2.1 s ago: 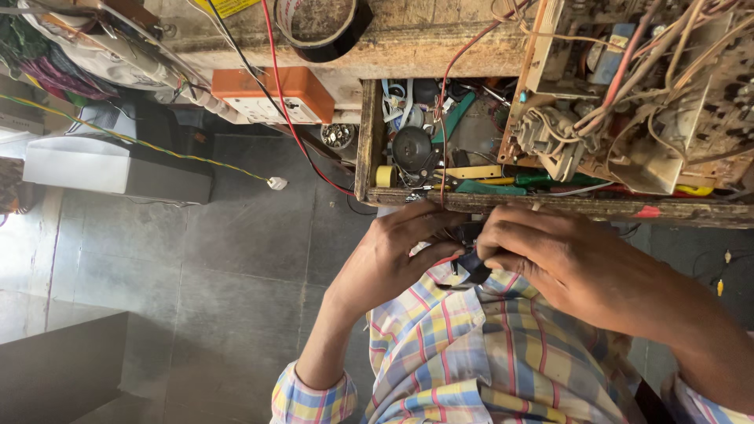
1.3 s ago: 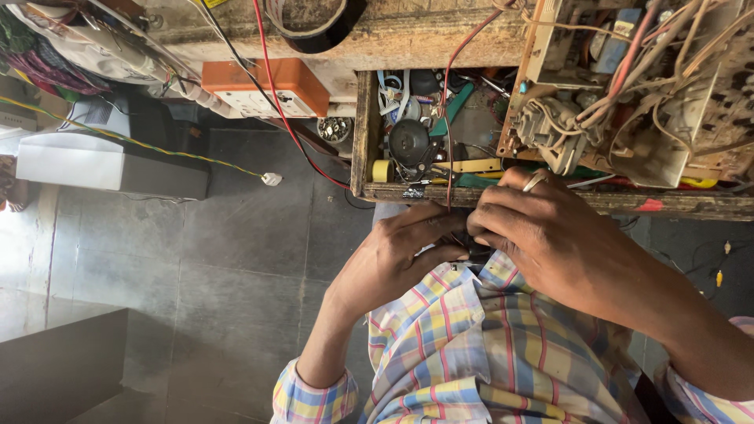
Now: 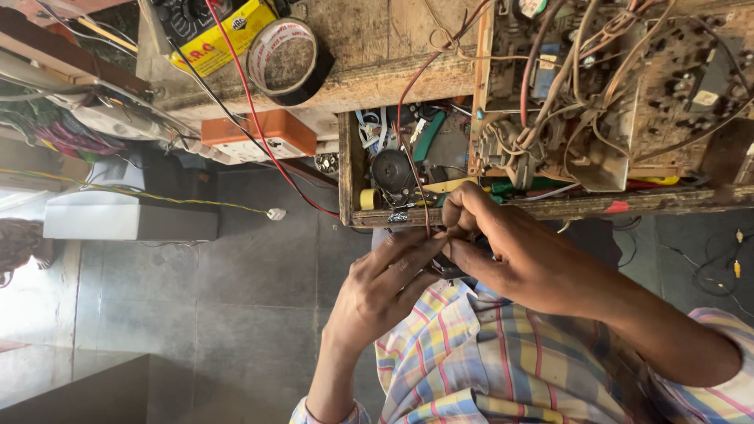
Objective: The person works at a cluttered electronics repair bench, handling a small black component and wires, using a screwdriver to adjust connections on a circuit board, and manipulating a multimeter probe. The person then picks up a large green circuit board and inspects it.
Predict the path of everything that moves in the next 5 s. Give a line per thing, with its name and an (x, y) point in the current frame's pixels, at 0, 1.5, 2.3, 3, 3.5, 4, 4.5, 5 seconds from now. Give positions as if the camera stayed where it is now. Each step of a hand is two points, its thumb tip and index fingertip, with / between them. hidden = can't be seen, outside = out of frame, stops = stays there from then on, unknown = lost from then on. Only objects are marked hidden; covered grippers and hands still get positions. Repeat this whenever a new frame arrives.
small black switch with metal plate: (448, 259) (446, 243) (431, 226) (415, 237) (401, 229) (391, 246) (392, 244) (399, 248)
thin red and black wire: (406, 147) (403, 136) (386, 113) (402, 119) (392, 113) (391, 119) (399, 122) (400, 118)
left hand: (438, 277)/(441, 238) (434, 269)/(416, 247) (424, 248)/(435, 231) (403, 246)/(430, 221) (399, 240)/(403, 214) (419, 260)/(401, 231) (406, 259)/(400, 215) (412, 262)/(401, 216)
right hand: (450, 253)/(451, 225) (455, 264)/(425, 209) (445, 250)/(425, 186) (442, 249)/(438, 200) (424, 247)/(415, 212) (437, 248)/(392, 215) (429, 244)/(417, 195) (425, 235)/(416, 197)

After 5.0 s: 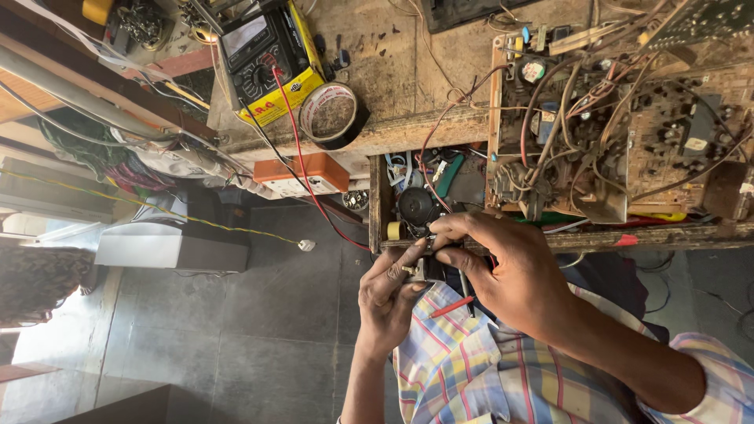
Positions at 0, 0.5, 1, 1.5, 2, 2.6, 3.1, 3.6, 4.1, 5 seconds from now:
small black switch with metal plate: (418, 269) (422, 282) (418, 270) (411, 271) (412, 271) (412, 276) (410, 268) (415, 266) (421, 259) (430, 287)
left hand: (430, 282)/(421, 241) (422, 290)/(416, 267) (429, 287)/(411, 252) (420, 299)/(400, 277) (423, 298)/(400, 276) (427, 307)/(399, 279) (415, 301)/(385, 261) (414, 299)/(385, 250) (421, 293)/(394, 244) (426, 299)/(410, 250)
right hand: (442, 259)/(435, 224) (437, 269)/(433, 240) (436, 264)/(437, 253) (424, 279)/(435, 255) (424, 256)/(432, 254) (438, 302)/(424, 266) (430, 288)/(417, 244) (441, 273)/(423, 260) (446, 247)/(439, 256) (449, 289)/(431, 256)

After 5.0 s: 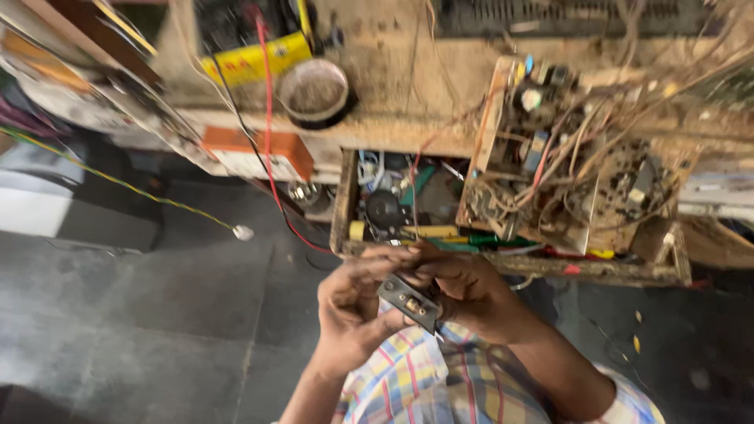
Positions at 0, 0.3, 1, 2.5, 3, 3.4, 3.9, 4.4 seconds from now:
small black switch with metal plate: (410, 303) (401, 282) (356, 249) hidden hidden (423, 252) (405, 268) (405, 268)
thin red and black wire: (417, 165) (414, 162) (396, 125) hidden hidden (471, 134) (440, 157) (440, 157)
large dusty brown circuit board: (580, 165) (580, 165) (580, 165) (580, 165) (580, 165) (580, 165) (596, 178) (655, 181)
left hand: (411, 316)/(400, 261) (411, 295)/(396, 268) (372, 241)/(356, 218) unknown
right hand: (427, 306)/(413, 269) (424, 293)/(418, 263) (505, 330)/(508, 308) outside unknown

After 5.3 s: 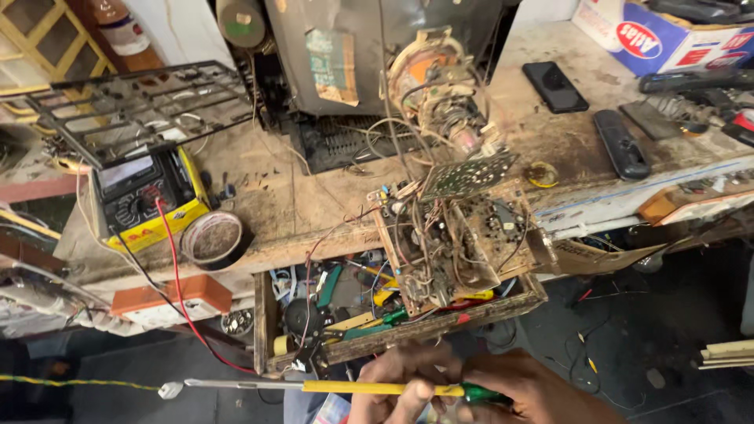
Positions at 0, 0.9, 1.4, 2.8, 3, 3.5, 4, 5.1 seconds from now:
long yellow screwdriver with green handle: (377, 387) (351, 310) (354, 265) (352, 204) (351, 205) (351, 205) (348, 203) (344, 200)
left hand: (427, 388)/(435, 355) (367, 297)/(369, 289) (346, 237)/(355, 233) (354, 180)/(344, 199) (354, 180)/(343, 198) (354, 179)/(341, 200) (352, 176)/(349, 195) (341, 163)/(348, 171)
right hand: (478, 410)/(460, 377) (517, 136)/(519, 119) unknown

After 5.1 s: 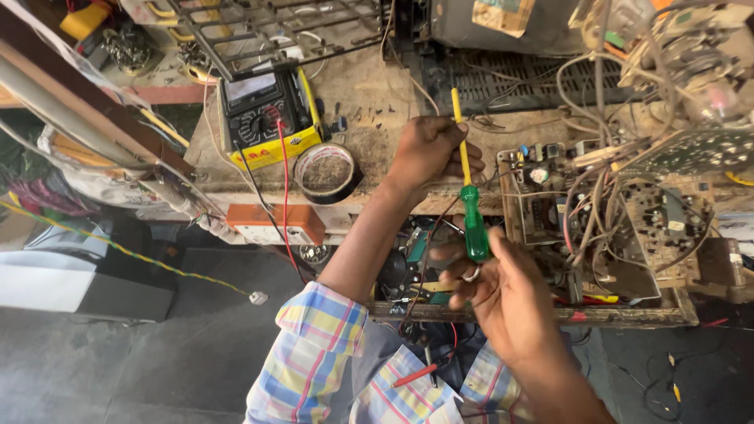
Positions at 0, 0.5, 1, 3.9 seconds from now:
left hand: (466, 124)/(469, 135) (460, 125)/(462, 116) (452, 125)/(447, 116) (405, 158)/(421, 165)
right hand: (478, 239)/(463, 223) (479, 244)/(468, 219) (474, 242)/(468, 216) (666, 364)/(680, 339)

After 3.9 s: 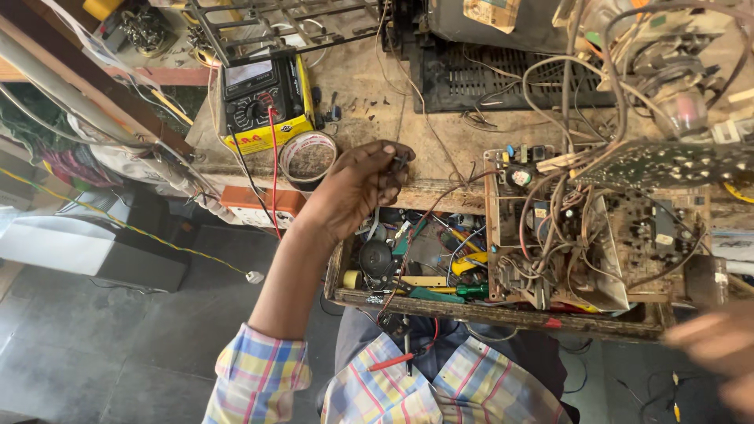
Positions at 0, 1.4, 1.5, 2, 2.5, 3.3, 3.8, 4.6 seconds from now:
tiny black plastic piece: (396, 167) (362, 233) (366, 231) (385, 253) (389, 267) (385, 266) stops
left hand: (389, 149)/(405, 157) (360, 241)/(366, 226) (366, 243)/(370, 222) (382, 266)/(382, 243) (393, 283)/(388, 259) (385, 282)/(379, 261) (377, 274)/(373, 260) (380, 275)/(374, 258)
right hand: (624, 371)/(637, 347) (370, 240)/(372, 232) (376, 236)/(378, 227) (397, 264)/(393, 249) (399, 285)/(399, 264) (395, 267)/(383, 274) (385, 280)/(385, 265) (387, 266)/(389, 269)

